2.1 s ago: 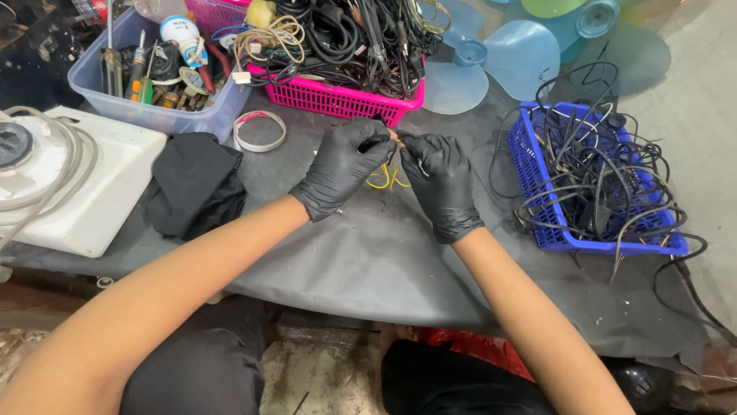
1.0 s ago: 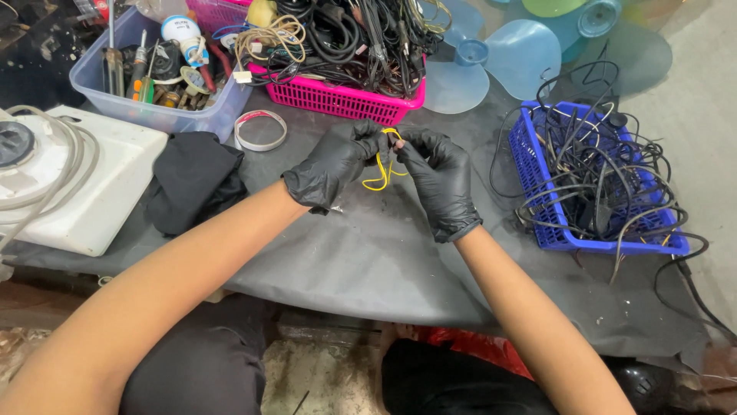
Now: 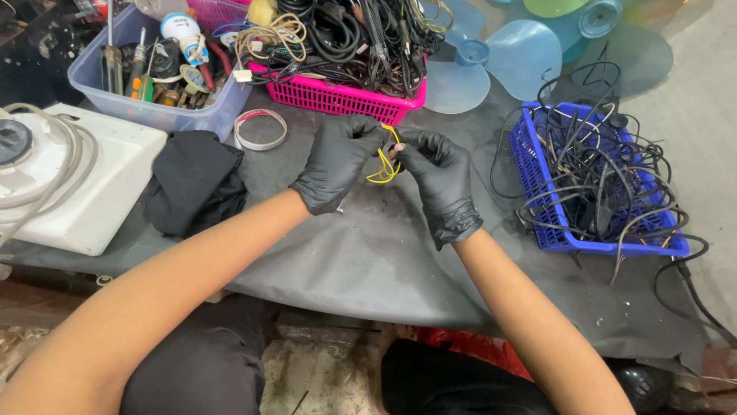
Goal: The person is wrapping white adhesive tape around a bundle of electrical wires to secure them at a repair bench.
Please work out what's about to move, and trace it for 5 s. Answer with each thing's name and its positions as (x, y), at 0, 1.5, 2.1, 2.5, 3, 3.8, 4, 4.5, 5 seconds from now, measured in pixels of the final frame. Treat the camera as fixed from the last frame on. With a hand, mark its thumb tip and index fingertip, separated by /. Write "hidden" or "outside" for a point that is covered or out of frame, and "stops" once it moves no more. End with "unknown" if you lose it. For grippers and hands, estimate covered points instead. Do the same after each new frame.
yellow wire bundle: (386, 163) (395, 158) (394, 166) (394, 165) (394, 154) (383, 172) (404, 153) (404, 159) (373, 183)
left hand: (384, 131)/(387, 135) (411, 130)/(417, 125) (410, 132)/(427, 158) (413, 147)/(421, 147) (404, 141)/(407, 151) (409, 149)/(409, 167) (407, 150)/(403, 171) (404, 158)/(406, 173) (405, 156)/(412, 167)
right hand: (387, 140)/(393, 133) (408, 130)/(409, 125) (408, 131)/(413, 126) (403, 130)/(405, 125) (398, 137)/(403, 136) (396, 150)/(400, 140) (403, 147)/(409, 140) (404, 162)/(408, 149) (400, 163)/(404, 152)

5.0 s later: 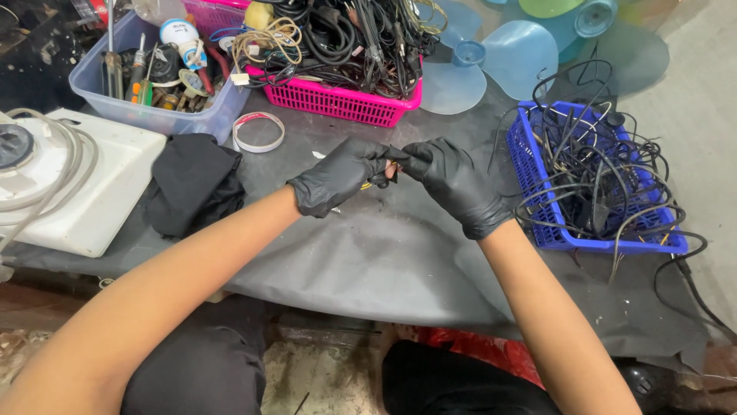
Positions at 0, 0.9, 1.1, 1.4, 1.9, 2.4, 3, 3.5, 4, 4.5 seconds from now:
yellow wire bundle: (368, 184) (364, 192) (388, 172) (401, 156) (384, 172) (388, 173) (396, 153) (387, 153) (393, 141) (371, 146)
left hand: (400, 157)/(407, 168) (392, 164)/(392, 175) (399, 165)/(399, 176) (396, 167)/(392, 181) (392, 163)/(389, 180) (393, 164)/(396, 176) (385, 146)/(390, 157) (385, 141)/(388, 157) (394, 146)/(404, 135) (390, 146)/(396, 151)
right hand: (395, 165)/(400, 153) (397, 149)/(413, 143) (417, 149)/(416, 142) (437, 145)/(425, 146) (388, 163)/(396, 147) (417, 154)/(403, 140) (417, 161)/(407, 145) (402, 163)/(402, 153) (422, 161)/(408, 148) (421, 158)/(407, 150)

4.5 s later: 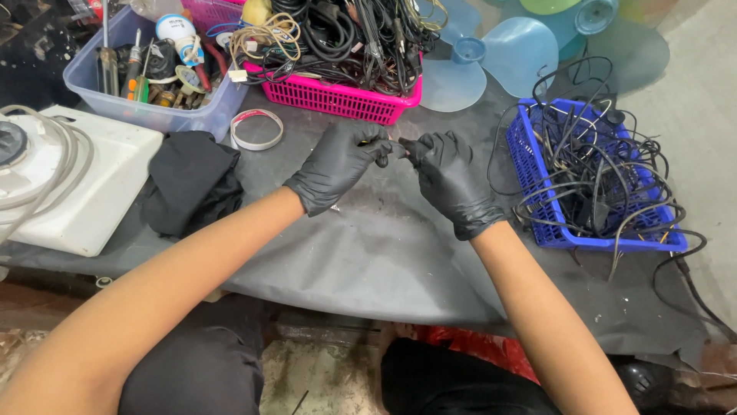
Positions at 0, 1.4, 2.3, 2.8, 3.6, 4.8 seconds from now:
yellow wire bundle: (371, 143) (406, 135) (405, 130) (400, 131) (401, 127) (391, 140)
left hand: (390, 143)/(396, 148) (410, 147)/(409, 130) (406, 130)/(405, 114) (408, 138)/(404, 118) (403, 144)/(405, 123) (394, 136)/(397, 132)
right hand: (421, 155)/(407, 147) (414, 133)/(408, 137) (407, 133)/(399, 144) (400, 144)/(397, 144) (403, 151)/(399, 143) (407, 162)/(400, 148)

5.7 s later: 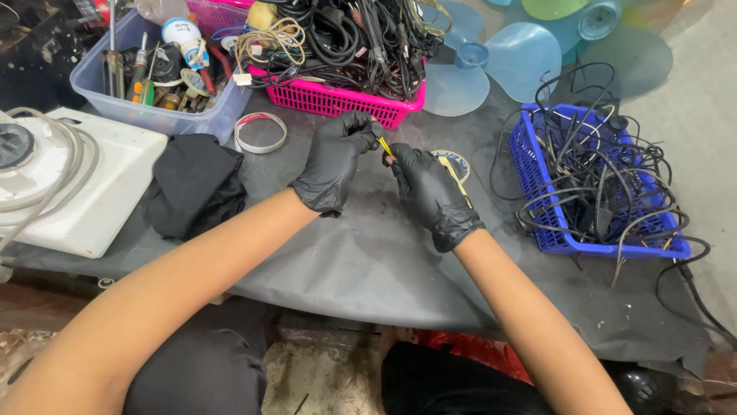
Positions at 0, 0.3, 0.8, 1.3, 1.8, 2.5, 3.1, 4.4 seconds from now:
yellow wire bundle: (386, 148) (393, 153) (404, 148) (402, 158) (404, 160) (417, 155) (427, 139) (426, 118)
white tape roll with blue print: (450, 167) (450, 167) (450, 167) (450, 167) (450, 167) (450, 167) (450, 167) (431, 165)
left hand: (379, 126)/(381, 127) (396, 152)/(399, 145) (387, 144)/(380, 144) (399, 163)/(400, 164) (386, 150)/(391, 153) (398, 170)/(399, 165) (419, 133)/(408, 141) (412, 120)/(410, 140)
right hand: (389, 162)/(389, 159) (395, 168)/(395, 167) (409, 150)/(407, 146) (398, 161)/(397, 161) (404, 164)/(405, 170) (419, 162)/(416, 168) (447, 187)/(446, 163) (425, 161)/(433, 152)

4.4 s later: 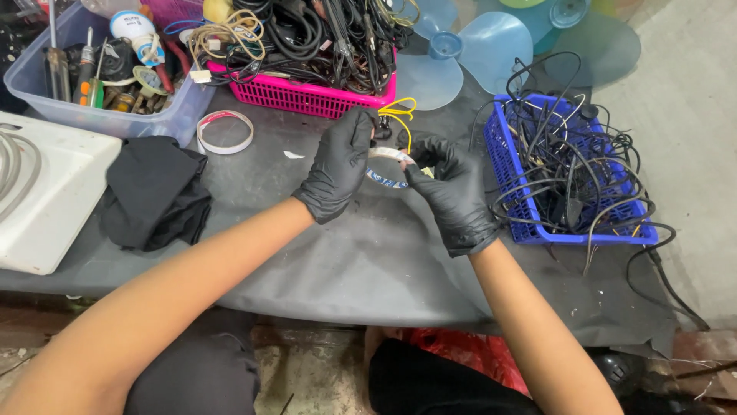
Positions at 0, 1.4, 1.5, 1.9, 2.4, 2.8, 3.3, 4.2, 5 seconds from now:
yellow wire bundle: (395, 114) (388, 120) (383, 114) (379, 104) (375, 104) (375, 100) (381, 107) (390, 121) (382, 118)
white tape roll with blue print: (389, 168) (374, 189) (374, 180) (367, 168) (366, 159) (370, 154) (366, 161) (369, 175) (369, 172)
left hand: (381, 117)/(380, 137) (364, 123)/(369, 138) (355, 121)/(359, 139) (355, 111)/(357, 128) (349, 110)/(357, 131) (352, 105)/(362, 130) (349, 111)/(355, 139) (366, 120)/(371, 131) (358, 110)/(356, 132)
right hand: (393, 159)/(402, 150) (381, 166)/(387, 160) (386, 159)/(390, 154) (374, 160)/(387, 148) (374, 162)/(392, 147) (376, 157)/(389, 145) (384, 156)/(396, 141) (395, 161)/(393, 169) (394, 150)/(388, 162)

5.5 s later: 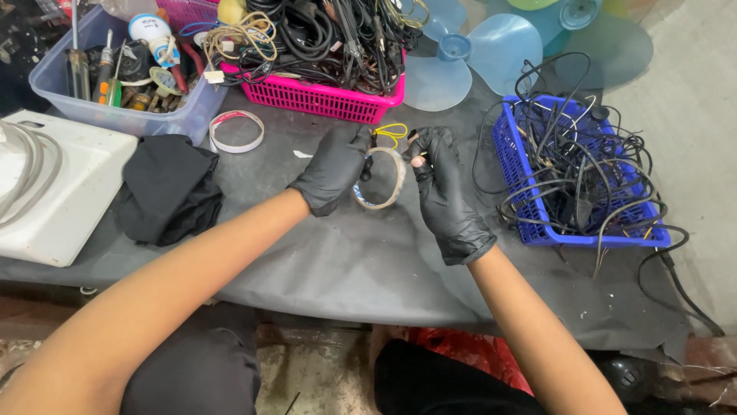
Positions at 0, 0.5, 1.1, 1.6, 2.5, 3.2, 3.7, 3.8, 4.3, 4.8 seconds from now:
yellow wire bundle: (389, 134) (395, 121) (402, 134) (404, 133) (407, 142) (409, 145) (415, 146) (416, 146) (424, 163) (416, 147)
white tape roll with blue print: (379, 178) (392, 186) (392, 174) (395, 169) (397, 180) (400, 177) (406, 182) (407, 183) (408, 187) (394, 167)
left hand: (373, 126)/(380, 139) (380, 121)/(374, 119) (401, 137)/(392, 117) (390, 134)/(378, 130) (397, 159)/(400, 147) (409, 152)/(413, 133) (386, 150)/(404, 130) (391, 142)/(399, 114) (392, 147)/(407, 140) (385, 139)/(400, 117)
right hand: (412, 153)/(409, 159) (408, 153)/(406, 159) (412, 148)/(407, 151) (415, 144)/(413, 146) (402, 130)/(415, 135) (412, 135)/(415, 137) (409, 135)/(425, 136) (410, 134)/(427, 136) (415, 144)/(437, 135) (442, 133)/(448, 108)

